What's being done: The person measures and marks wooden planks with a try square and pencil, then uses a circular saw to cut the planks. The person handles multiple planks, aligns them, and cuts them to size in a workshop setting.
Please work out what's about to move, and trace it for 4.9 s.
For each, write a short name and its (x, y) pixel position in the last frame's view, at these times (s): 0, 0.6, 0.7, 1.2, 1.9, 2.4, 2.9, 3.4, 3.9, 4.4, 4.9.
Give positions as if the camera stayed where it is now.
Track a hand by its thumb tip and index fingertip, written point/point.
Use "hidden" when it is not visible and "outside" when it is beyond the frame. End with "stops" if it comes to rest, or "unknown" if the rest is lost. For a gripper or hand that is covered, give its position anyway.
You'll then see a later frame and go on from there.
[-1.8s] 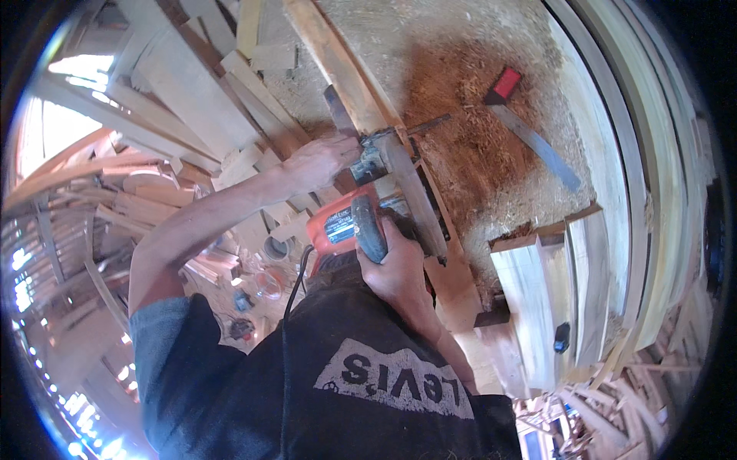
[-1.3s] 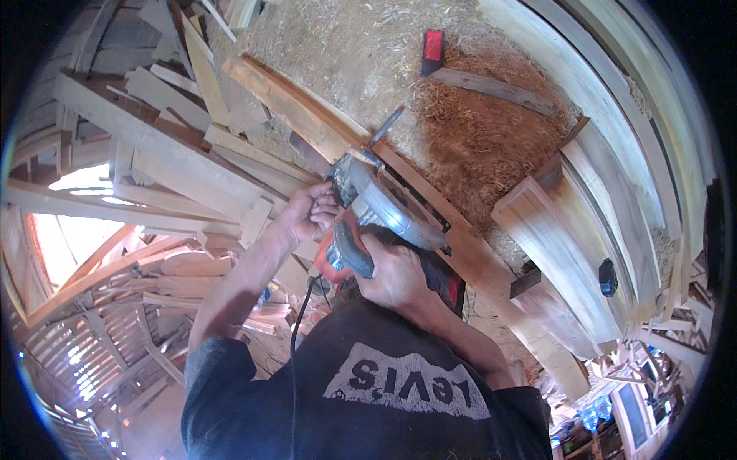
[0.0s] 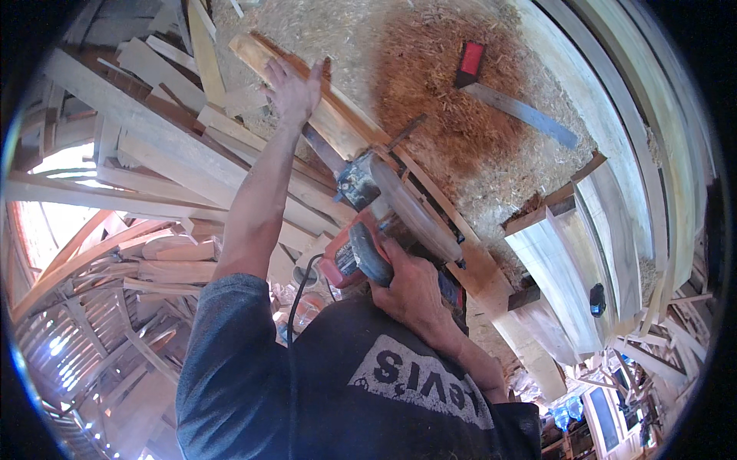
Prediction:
red and silver circular saw: (380, 221) (375, 215) (374, 213) (376, 206) (365, 193) (355, 185) (350, 176) (343, 174) (335, 167) (331, 162) (324, 156)
short orange-brown wooden plank: (334, 121) (329, 115) (329, 114) (326, 112) (323, 109) (312, 107) (313, 105) (323, 107) stops
right hand: (378, 274)/(380, 241) (369, 270)/(373, 232) (365, 270)/(370, 232) (338, 266)/(356, 235) (324, 250)/(341, 223) (305, 238)/(327, 215) (319, 235)/(328, 202) (338, 235)/(342, 197) (334, 217)/(339, 186) (326, 211)/(331, 182) (318, 207)/(320, 175)

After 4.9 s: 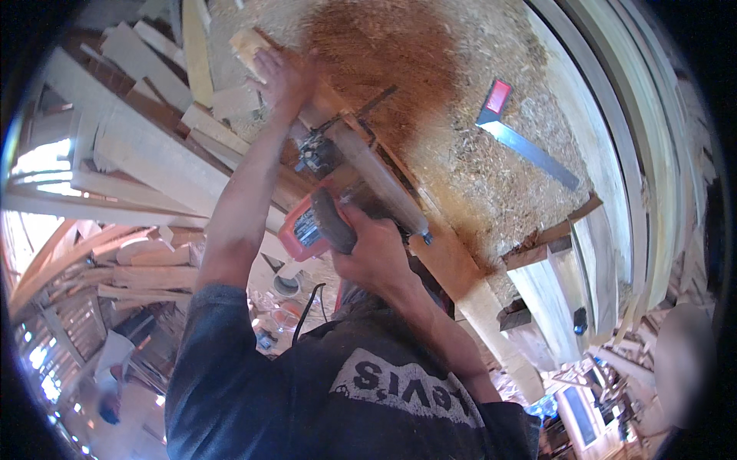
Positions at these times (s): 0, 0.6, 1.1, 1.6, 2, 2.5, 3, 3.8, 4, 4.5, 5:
red and silver circular saw: (343, 190) (350, 185) (340, 179) (335, 168) (326, 162) (323, 150) (311, 137) (311, 129) (306, 132) (294, 121) (286, 118)
short orange-brown wooden plank: (327, 117) (311, 107) (313, 113) (315, 114) (301, 112) (315, 115) (317, 116) (324, 118) (319, 120) (320, 119) (331, 112)
left hand: (313, 55)/(264, 49) (291, 54)/(259, 49) (285, 44)/(259, 55) (278, 42)/(257, 62) (260, 48)/(251, 51) (267, 45)/(250, 54) (265, 44)/(253, 57) (263, 39)/(249, 62) (258, 42)/(246, 67) (258, 32)/(251, 42) (271, 18)/(265, 29)
right hand: (337, 247)/(338, 211) (298, 239)/(315, 211) (291, 231)/(304, 202) (289, 222)/(296, 190) (286, 215)/(294, 189) (289, 203)/(287, 188) (276, 194)/(273, 174) (271, 189)/(263, 150) (267, 189)/(260, 147) (264, 167)/(265, 138) (282, 153)/(285, 132)

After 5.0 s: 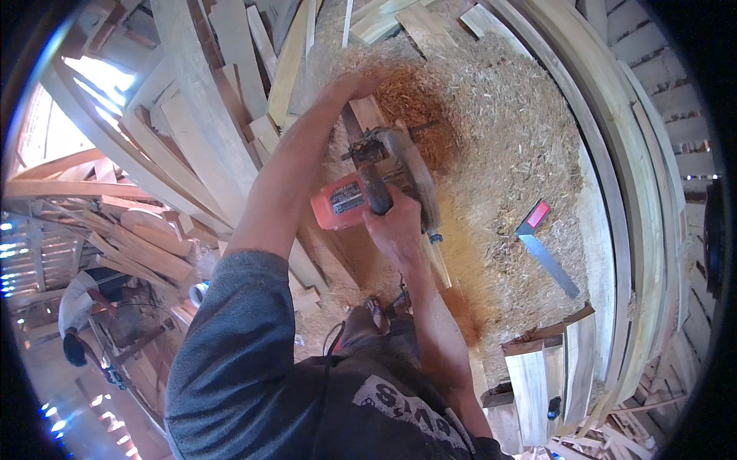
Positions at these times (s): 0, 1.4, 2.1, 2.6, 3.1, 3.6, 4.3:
red and silver circular saw: (382, 179) (380, 157) (370, 150) (375, 145) (369, 142) (356, 142) (359, 127)
short orange-brown wooden plank: (397, 182) (409, 213) (399, 215) (400, 213) (389, 219) stops
left hand: (383, 75)/(368, 80) (390, 73)/(371, 77) (386, 70)/(366, 80) (385, 69)/(370, 82) (297, 191)/(276, 179) (441, 286)/(439, 264) (440, 299)/(443, 280)
right hand: (369, 208)/(375, 190) (367, 178)/(372, 158) (360, 166)/(367, 148) (359, 158)/(364, 142) (356, 156)/(363, 139) (354, 154)/(359, 138) (351, 142)/(356, 133)

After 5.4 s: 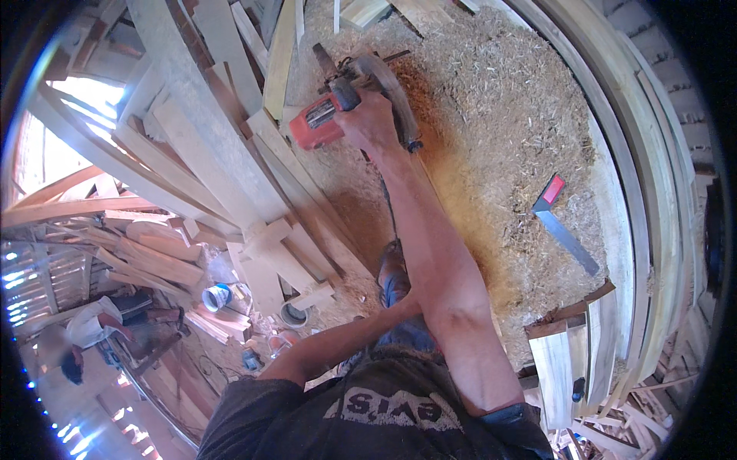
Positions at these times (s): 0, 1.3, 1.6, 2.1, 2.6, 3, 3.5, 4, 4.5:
red and silver circular saw: (355, 101) (358, 86) (354, 87) (354, 86) (351, 80) (346, 73) (340, 59) (326, 52) (374, 75)
short orange-brown wooden plank: (412, 190) (426, 159) (434, 154) (442, 140) (444, 132) (442, 124) (440, 101) (412, 89) (394, 98)
left hand: (450, 297)/(456, 278) (407, 311)/(418, 304) (394, 308)/(405, 303) (415, 297)/(426, 294) (394, 297)/(406, 296) (388, 291)/(400, 291) (399, 282)/(411, 283) (394, 262)/(407, 263) (255, 225)/(262, 230)
right hand: (345, 110)/(341, 103) (323, 107)/(324, 90) (316, 114)/(319, 91) (307, 113)/(318, 90) (309, 104)/(315, 88) (305, 94)/(311, 85) (301, 77)/(305, 68) (299, 67)/(306, 58) (379, 154)/(386, 113)

